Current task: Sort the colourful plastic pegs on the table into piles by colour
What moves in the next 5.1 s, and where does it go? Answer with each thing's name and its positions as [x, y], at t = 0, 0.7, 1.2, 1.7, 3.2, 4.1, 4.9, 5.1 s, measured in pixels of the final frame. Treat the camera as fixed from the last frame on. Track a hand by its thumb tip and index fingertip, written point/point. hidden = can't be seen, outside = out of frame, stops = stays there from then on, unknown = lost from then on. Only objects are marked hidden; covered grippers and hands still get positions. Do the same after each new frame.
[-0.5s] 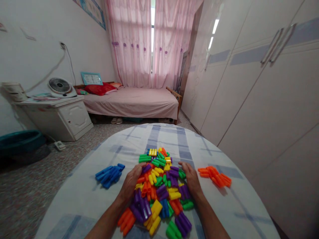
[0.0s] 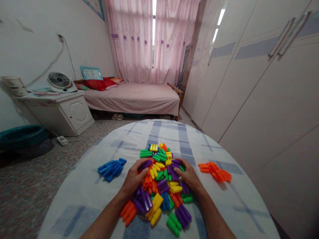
purple plastic peg block: [175, 163] [183, 159] [186, 160] [180, 167] [181, 169] [181, 170] [180, 172] [182, 174]
left hand: [147, 169]/[149, 160] [143, 163]/[145, 157] [144, 164]/[148, 160] [146, 168]/[149, 162] [146, 167]/[147, 161] [147, 167]/[147, 160] [145, 164]/[148, 159] [144, 164]/[148, 159]
right hand: [175, 169]/[175, 160] [189, 157]/[180, 162] [193, 156]/[182, 161] [184, 159]/[180, 160] [177, 167]/[176, 159] [178, 165]/[176, 160] [178, 164]/[176, 160] [180, 162]/[177, 160]

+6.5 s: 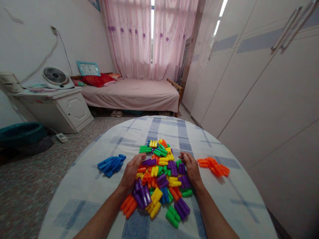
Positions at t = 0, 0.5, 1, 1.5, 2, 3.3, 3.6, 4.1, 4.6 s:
purple plastic peg block: [150, 162] [148, 161] [147, 157] [147, 158] [144, 155] [140, 157] [140, 159] [147, 158] [148, 158]
left hand: [141, 158]/[146, 155] [148, 164]/[150, 158] [144, 159]/[148, 157] [145, 161]/[147, 157] [142, 158]/[143, 154] stops

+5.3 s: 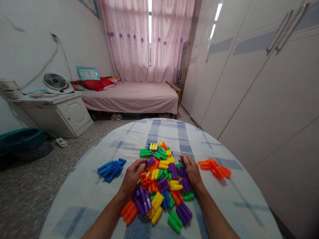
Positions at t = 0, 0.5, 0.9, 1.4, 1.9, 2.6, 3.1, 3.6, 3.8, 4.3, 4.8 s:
purple plastic peg block: [183, 171] [183, 171] [183, 171] [183, 171] [183, 171] [183, 171] [182, 170] [183, 165] [175, 168] [174, 164] [172, 166]
right hand: [184, 157]/[179, 157] [184, 157]/[180, 157] [184, 157]/[180, 157] [184, 157]/[180, 157] [184, 156]/[180, 157] [184, 158]/[178, 155] [179, 173]/[182, 164] [182, 169]/[184, 160] [180, 173]/[178, 162] [183, 168]/[178, 163] [182, 169]/[177, 165]

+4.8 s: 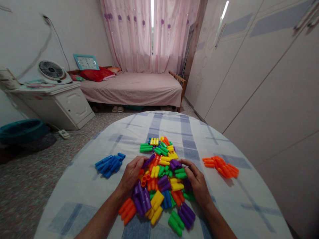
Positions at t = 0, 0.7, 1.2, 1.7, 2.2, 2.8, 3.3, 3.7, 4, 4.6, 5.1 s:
purple plastic peg block: [175, 164] [175, 165] [175, 165] [175, 165] [175, 165] [177, 164] [190, 159] [188, 162] stops
green plastic peg block: [180, 173] [180, 173] [181, 173] [189, 168] [191, 171] [189, 174] stops
left hand: [144, 159]/[151, 160] [143, 159]/[151, 160] [148, 164]/[150, 159] [145, 161]/[149, 157] [145, 162]/[146, 152] [146, 164]/[147, 154] [147, 164]/[147, 154] [147, 162]/[146, 153] [146, 163]/[146, 153] [145, 159]/[146, 154] [142, 157]/[145, 156]
right hand: [186, 168]/[181, 162] [191, 164]/[185, 161] [181, 174]/[179, 163] [190, 166]/[188, 161] [187, 169]/[187, 161] [179, 171]/[181, 161] [191, 165]/[193, 157] [189, 164]/[191, 159] stops

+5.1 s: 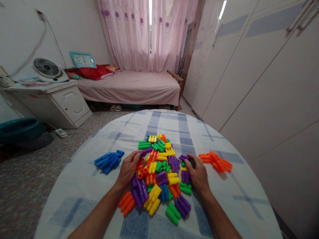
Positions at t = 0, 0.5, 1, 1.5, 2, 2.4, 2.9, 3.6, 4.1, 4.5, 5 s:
purple plastic peg block: [147, 151] [147, 151] [147, 152] [149, 155] [149, 156] [148, 152] [151, 157] [151, 157] [149, 156] stops
purple plastic peg block: [184, 158] [185, 160] [180, 159] [180, 159] [180, 159] [179, 157] [182, 161] [182, 161] [182, 157] [186, 148] [181, 153]
left hand: [140, 153]/[144, 152] [140, 153]/[144, 153] [141, 154]/[144, 152] [145, 159]/[144, 150] [146, 160]/[145, 151] [144, 157]/[146, 152] [146, 158]/[146, 152] [144, 157]/[146, 153] [144, 161]/[146, 151] [144, 160]/[146, 151] [142, 158]/[144, 150]
right hand: [186, 160]/[186, 156] [191, 158]/[185, 158] [185, 161]/[184, 156] [185, 162]/[184, 157] [185, 163]/[184, 157] [183, 164]/[182, 155] [182, 164]/[180, 156] [184, 161]/[181, 156] [185, 160]/[182, 152] [186, 152]/[188, 145] [185, 154]/[186, 148]

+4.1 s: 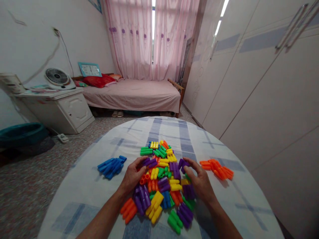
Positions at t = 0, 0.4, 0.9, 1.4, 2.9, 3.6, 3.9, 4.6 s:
purple plastic peg block: [183, 163] [187, 155] [182, 159] [178, 161] stops
purple plastic peg block: [174, 171] [174, 171] [174, 171] [179, 166] [183, 158] [183, 157] [183, 157] [186, 157]
right hand: [186, 167]/[184, 159] [187, 159]/[189, 152] [186, 161]/[187, 155] [179, 175]/[177, 158] [183, 161]/[184, 155] [184, 158]/[182, 153] [184, 159]/[183, 154] [188, 157]/[188, 155]

